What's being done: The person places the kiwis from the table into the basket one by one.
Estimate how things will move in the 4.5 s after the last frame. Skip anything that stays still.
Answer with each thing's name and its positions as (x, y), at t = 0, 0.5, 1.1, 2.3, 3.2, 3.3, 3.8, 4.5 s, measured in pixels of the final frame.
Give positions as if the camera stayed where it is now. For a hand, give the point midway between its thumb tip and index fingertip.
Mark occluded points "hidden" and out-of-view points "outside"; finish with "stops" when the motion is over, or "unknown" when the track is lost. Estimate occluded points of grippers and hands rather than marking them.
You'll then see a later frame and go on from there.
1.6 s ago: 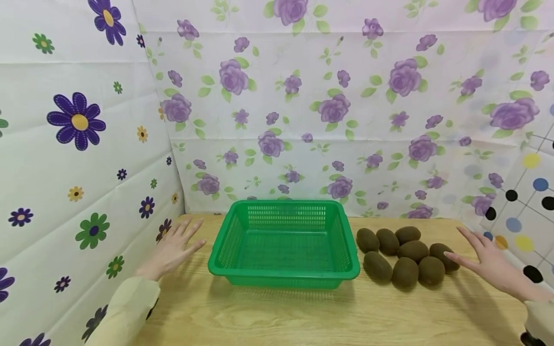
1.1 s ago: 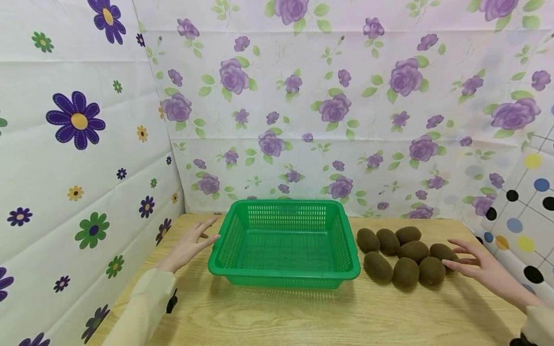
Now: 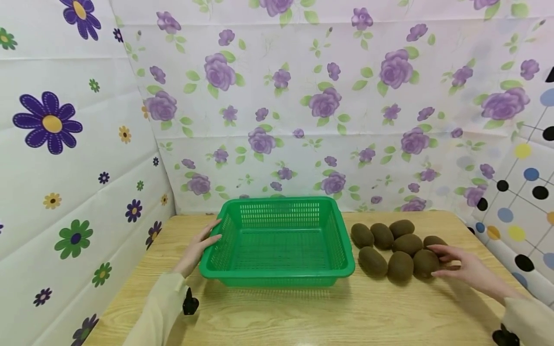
brown kiwi: (426, 263) (427, 268) (430, 274) (431, 245) (359, 212) (352, 210) (316, 203) (273, 211)
right hand: (423, 257) (423, 261) (422, 269) (428, 238) (359, 208) (352, 206) (315, 200) (271, 207)

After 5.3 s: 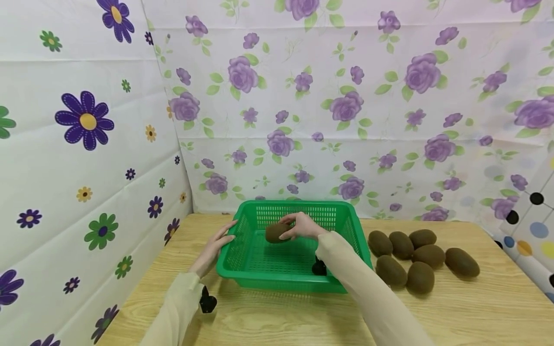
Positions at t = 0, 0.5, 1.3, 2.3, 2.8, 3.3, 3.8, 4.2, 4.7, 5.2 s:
brown kiwi: (279, 233) (285, 241) stops
brown kiwi: (420, 278) (420, 278) (420, 278) (420, 278) (420, 278) (420, 278) (420, 278) (424, 278) (424, 278) (431, 265)
right hand: (276, 229) (282, 236) (288, 228) (315, 215) (359, 225) (398, 245) (418, 261) (416, 268) (412, 271) (418, 259)

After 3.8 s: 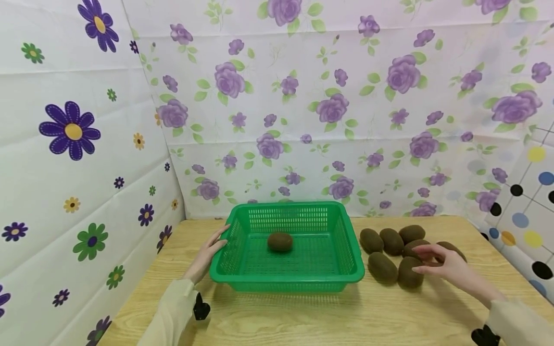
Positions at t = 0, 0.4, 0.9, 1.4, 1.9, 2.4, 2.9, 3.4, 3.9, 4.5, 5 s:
brown kiwi: (410, 273) (411, 272) (411, 272) (416, 259) (387, 231) (341, 212) (307, 210) (301, 222) (301, 234) (301, 241) (300, 242)
right hand: (407, 256) (405, 263) (402, 267) (407, 254) (381, 227) (335, 209) (301, 208) (295, 218) (295, 231) (296, 238) (295, 236)

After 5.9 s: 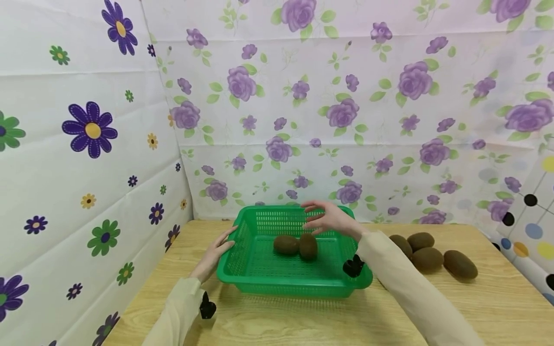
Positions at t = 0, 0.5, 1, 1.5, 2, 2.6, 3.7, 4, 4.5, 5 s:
brown kiwi: (392, 272) (392, 272) (392, 272) (392, 272) (392, 272) (392, 271) (389, 238) (363, 223) (318, 221) (296, 236)
right hand: (298, 214) (323, 212) (359, 227) (386, 249) (389, 260) (383, 266) (381, 233) (358, 218) (312, 218) (290, 231)

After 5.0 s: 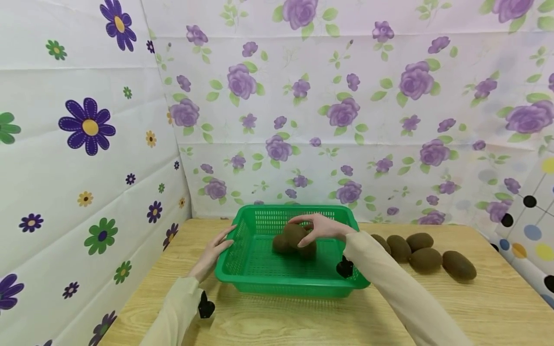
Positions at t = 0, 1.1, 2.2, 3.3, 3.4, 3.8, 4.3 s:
brown kiwi: (296, 235) (291, 266) stops
right hand: (289, 231) (284, 261) (293, 225) (381, 223) (387, 226) (415, 238) (422, 249)

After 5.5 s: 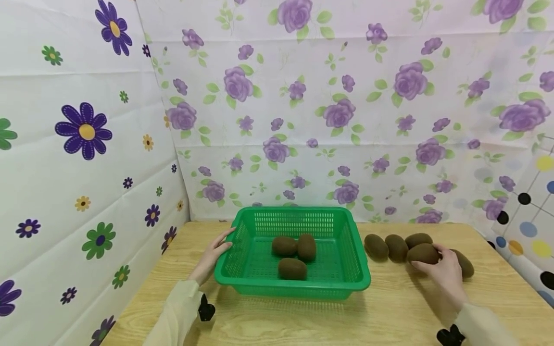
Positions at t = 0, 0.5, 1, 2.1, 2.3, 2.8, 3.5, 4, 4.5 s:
brown kiwi: (423, 256) (412, 247) (387, 237) (281, 208) (273, 216) (262, 236) (263, 251) (265, 258) (267, 258)
right hand: (415, 250) (405, 241) (380, 232) (277, 205) (268, 211) (257, 232) (256, 247) (257, 248) (265, 226)

